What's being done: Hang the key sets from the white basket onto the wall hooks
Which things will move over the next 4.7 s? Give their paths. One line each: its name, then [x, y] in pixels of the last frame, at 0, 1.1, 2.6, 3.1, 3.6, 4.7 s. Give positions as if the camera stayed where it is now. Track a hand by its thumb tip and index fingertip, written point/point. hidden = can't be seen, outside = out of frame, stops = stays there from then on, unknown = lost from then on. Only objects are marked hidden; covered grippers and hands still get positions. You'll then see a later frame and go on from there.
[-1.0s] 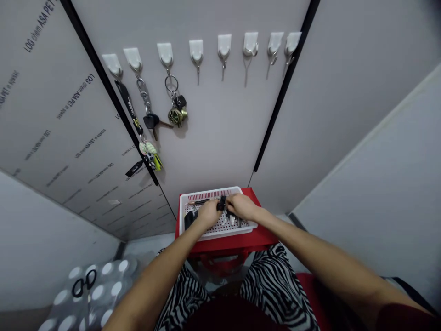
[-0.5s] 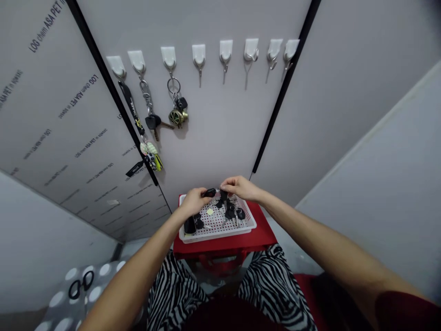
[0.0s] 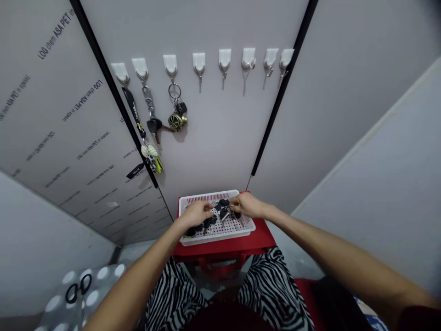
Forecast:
small set of black-headed keys: [222, 209] [208, 157] [201, 104] stops
fanned bunch of black-headed keys: hidden [225, 205] [220, 206] [220, 200] [226, 103] [224, 93]
left hand: [212, 213]/[213, 210] [207, 137]/[206, 142] [212, 219]/[214, 217] [214, 201]/[214, 193] [220, 106]/[222, 98] [210, 222]/[210, 221]
right hand: [232, 208]/[234, 212] [213, 145]/[209, 147] [224, 206]/[220, 203] [220, 193]/[220, 197] [227, 83]/[225, 88] [217, 224]/[218, 221]

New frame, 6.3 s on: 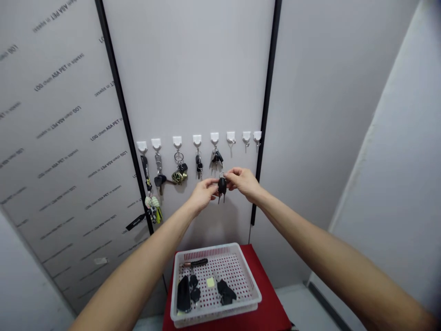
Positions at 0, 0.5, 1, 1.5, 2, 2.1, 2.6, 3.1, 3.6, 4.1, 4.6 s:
set of large black-headed keys: [222, 187] [218, 192] [234, 149] [231, 158] stops
leather strap keychain with black fob: [186, 275] [186, 275] [186, 275] [186, 275] [183, 276] [183, 276] [207, 245] [246, 184] [249, 169] [245, 170] [245, 170]
bunch of black-headed keys: [226, 292] [226, 292] [226, 292] [226, 292] [226, 292] [226, 292] [226, 292] [226, 292] [226, 292] [226, 292] [224, 275]
left hand: [219, 187]/[222, 182] [219, 191]/[221, 187] [234, 163]/[230, 150] [210, 233]/[212, 225] [179, 267]/[185, 260] [180, 269]/[185, 261] [205, 251]/[211, 250] [244, 178]/[247, 180] [255, 169]/[253, 164] [205, 285]/[208, 271] [193, 272]/[200, 268]
right hand: [224, 176]/[226, 179] [219, 178]/[222, 182] [237, 138]/[237, 142] [232, 195]/[229, 191] [195, 273]/[190, 265] [195, 270]/[193, 266] [209, 237]/[209, 233] [243, 158]/[246, 149] [245, 147]/[248, 144] [234, 277]/[225, 269] [222, 268]/[222, 273]

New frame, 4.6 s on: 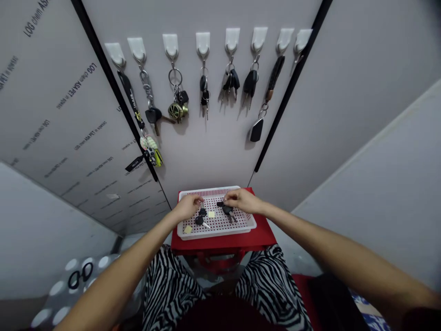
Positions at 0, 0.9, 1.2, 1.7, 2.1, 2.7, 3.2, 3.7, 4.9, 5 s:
black lanyard key set with neon-yellow fob: [144, 135] [144, 135] [144, 135] [144, 135] [144, 135] [144, 135] [144, 135] [140, 140] [93, 109] [86, 115]
silver clip keychain with black key: [152, 109] [152, 109] [152, 109] [152, 109] [152, 109] [152, 109] [152, 109] [152, 109] [95, 57] [94, 55]
key ring with round brass charms: [178, 104] [178, 104] [178, 104] [178, 104] [178, 104] [178, 104] [178, 104] [176, 106] [188, 91] [198, 137]
bunch of black-headed keys: [227, 210] [313, 73] [295, 72] [289, 81] stops
left hand: [197, 206]/[203, 204] [222, 186]/[226, 182] [237, 167]/[240, 164] [163, 82]/[167, 110] [120, 27]/[149, 84] [107, 13]/outside [116, 12]/outside [131, 103]/[113, 97] [69, 22]/[72, 28] [74, 29]/[77, 33]
right hand: [225, 204]/[224, 208] [331, 42]/[317, 55] [315, 48]/[303, 63] [221, 73]/[228, 108] [180, 24]/[183, 83] [159, 28]/outside [146, 41]/outside [169, 92]/[176, 77] [180, 37]/[177, 32] [189, 101]/[186, 97]

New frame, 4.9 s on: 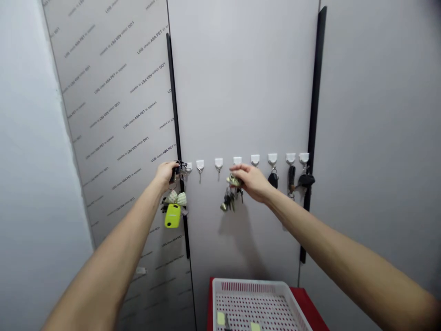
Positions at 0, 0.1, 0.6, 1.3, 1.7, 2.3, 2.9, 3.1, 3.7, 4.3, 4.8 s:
black lanyard key set with neon-yellow fob: [174, 200] [169, 204] [181, 206] [249, 327] [247, 323] stops
silver clip keychain with black key: [181, 172] [181, 171] [190, 175] hidden hidden hidden hidden hidden hidden hidden hidden
key ring with round brass charms: [232, 191] [238, 223] [261, 321] outside outside outside outside outside outside outside hidden
small set of black-headed keys: [239, 186] [239, 186] [239, 186] [237, 184] [240, 199] hidden hidden hidden hidden hidden hidden
fanned bunch of black-headed keys: [258, 179] [258, 179] [258, 179] [258, 179] [258, 179] [262, 178] [253, 157] [260, 168] hidden hidden hidden
set of large black-headed keys: [273, 180] [273, 180] [273, 180] [273, 180] [273, 180] [276, 176] [265, 175] [268, 200] hidden hidden hidden
leather strap keychain with black fob: [291, 184] [291, 184] [291, 184] [291, 184] [291, 184] [291, 184] [291, 184] [291, 184] [298, 194] [321, 169] [313, 154]
bunch of black-headed keys: [306, 180] [306, 180] [306, 180] [306, 180] [306, 180] [306, 180] [306, 180] [306, 180] [306, 180] [318, 148] [321, 144]
left hand: [180, 166]/[180, 167] [181, 167]/[180, 167] [191, 171]/[191, 169] [248, 316]/[251, 289] [236, 264]/[238, 252] [262, 181]/[258, 180] [252, 153]/[253, 153] [258, 165]/[259, 168] [274, 284]/[274, 282] [257, 312]/[254, 311] [250, 313]/[250, 313]
right hand: [233, 175]/[231, 172] [236, 202]/[233, 199] [266, 305]/[256, 305] [242, 180]/[239, 182] [243, 193]/[242, 199] [279, 177]/[279, 175] [270, 179]/[263, 177] [273, 206]/[265, 202] [296, 187]/[303, 176] [320, 159]/[312, 155] [312, 152]/[311, 148]

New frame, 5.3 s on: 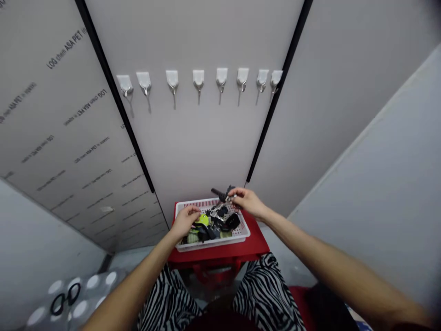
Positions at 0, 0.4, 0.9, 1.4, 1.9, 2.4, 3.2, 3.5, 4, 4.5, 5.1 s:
black lanyard key set with neon-yellow fob: [203, 224] [203, 224] [203, 224] [203, 224] [204, 224] [203, 223] [217, 209] [218, 195] [207, 190] [194, 189] [148, 159]
leather strap keychain with black fob: [223, 196] [216, 223] [216, 223] [216, 223] [216, 223] [216, 223] [216, 223] [216, 223] [216, 223] [216, 223] hidden
left hand: [200, 214]/[201, 213] [195, 161]/[201, 182] [187, 147]/[196, 176] [189, 229]/[195, 221] [196, 227]/[200, 227] [190, 230]/[196, 225] [212, 215]/[213, 206] [204, 211]/[204, 207] [186, 165]/[184, 162] [194, 149]/[188, 151] [127, 111]/[120, 119]
right hand: [233, 198]/[231, 196] [221, 156]/[223, 176] [215, 139]/[215, 166] [206, 227]/[203, 224] [211, 218]/[204, 213] [208, 227]/[201, 218] [217, 196]/[216, 191] [230, 180]/[230, 176] [230, 192]/[232, 190] [192, 165]/[193, 158] [132, 115]/[132, 122]

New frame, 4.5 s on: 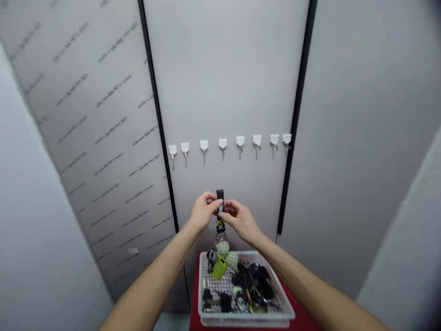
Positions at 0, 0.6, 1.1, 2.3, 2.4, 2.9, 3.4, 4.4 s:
black lanyard key set with neon-yellow fob: [221, 239] [180, 206] [174, 191] [180, 198] stops
leather strap keychain with black fob: [247, 283] hidden hidden [239, 272] [238, 273] [232, 244] [187, 184] [189, 179]
left hand: [223, 202]/[217, 203] [178, 174]/[171, 179] [166, 155]/[163, 159] [237, 285]/[238, 282] [236, 286]/[239, 283] [233, 251]/[234, 247] [189, 182]/[191, 181] [195, 224]/[196, 218]
right hand: [220, 216]/[221, 208] [180, 176]/[178, 180] [172, 158]/[172, 161] [242, 279]/[249, 284] [242, 281]/[247, 286] [227, 231]/[231, 232] [182, 166]/[187, 170] [213, 215]/[213, 217]

